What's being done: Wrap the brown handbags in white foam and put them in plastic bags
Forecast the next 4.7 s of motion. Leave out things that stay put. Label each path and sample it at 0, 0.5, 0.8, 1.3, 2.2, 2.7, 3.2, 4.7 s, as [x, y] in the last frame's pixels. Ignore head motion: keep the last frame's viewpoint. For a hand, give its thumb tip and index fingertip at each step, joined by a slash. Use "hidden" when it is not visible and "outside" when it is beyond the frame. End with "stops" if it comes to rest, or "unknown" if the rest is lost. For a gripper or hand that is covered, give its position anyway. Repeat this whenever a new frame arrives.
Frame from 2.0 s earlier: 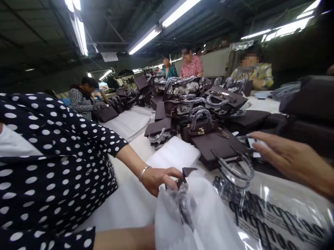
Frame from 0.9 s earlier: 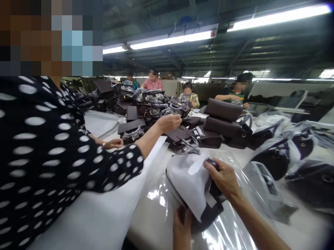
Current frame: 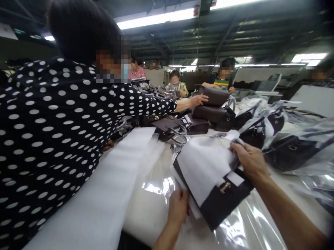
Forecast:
brown handbag: [214, 189] [204, 208] [204, 195] [205, 194] [201, 188] [201, 190] [203, 193] [208, 201]
white foam wrapping sheet: [205, 167] [201, 176] [201, 164] [209, 216] [212, 208] [217, 209] [216, 210] [203, 147]
left hand: [191, 188]/[191, 198] outside [190, 211]/[184, 195] [191, 204]/[189, 207] [210, 205]/[216, 205] [207, 202]/[211, 207] [205, 203]/[206, 212] [181, 173]/[179, 164]
right hand: [231, 145]/[230, 152] [215, 154]/[216, 164] [206, 152]/[211, 159] [233, 217]/[229, 215] [226, 202]/[223, 191] [228, 190]/[222, 179] [216, 175]/[211, 169] [211, 141]/[208, 145]

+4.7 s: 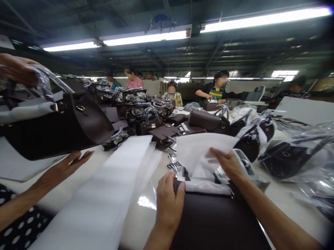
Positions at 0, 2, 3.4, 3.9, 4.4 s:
brown handbag: [214, 219] [192, 215] [190, 205] [183, 162] [162, 162]
white foam wrapping sheet: [204, 156] [219, 221] hidden hidden [209, 190]
left hand: [183, 186]/[180, 176] [193, 187]/[187, 169] [209, 162]/[196, 154] [190, 120]/[183, 120] [166, 110]/[159, 114]

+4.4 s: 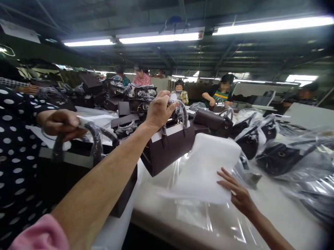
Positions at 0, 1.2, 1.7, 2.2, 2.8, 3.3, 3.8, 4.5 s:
brown handbag: [170, 146] [208, 196] [222, 219] [217, 215] [210, 208] [191, 184] stops
white foam wrapping sheet: [206, 170] [203, 157] [203, 157] [203, 157] [203, 157] [203, 157] [217, 140] [235, 128]
left hand: [177, 104]/[171, 107] [223, 162]/[215, 157] [228, 190]/[217, 181] [183, 187]/[182, 174] [183, 186]/[185, 184] [191, 134]/[191, 137] [224, 129]/[220, 123] [227, 129]/[223, 122]
right hand: [225, 189]/[219, 183] [230, 179]/[226, 174] [243, 203]/[240, 197] [241, 198]/[237, 194] [231, 158]/[226, 158] [213, 141]/[211, 141] [219, 136]/[214, 139] [235, 129]/[231, 125]

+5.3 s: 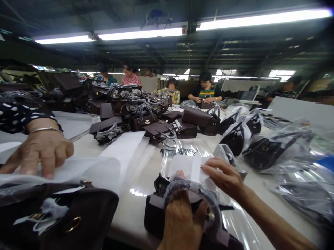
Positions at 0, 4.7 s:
brown handbag: [188, 219] [189, 225]
white foam wrapping sheet: [190, 170] outside
left hand: [204, 202]/[186, 177] outside
right hand: [209, 174]/[202, 169] [214, 198]/[214, 186]

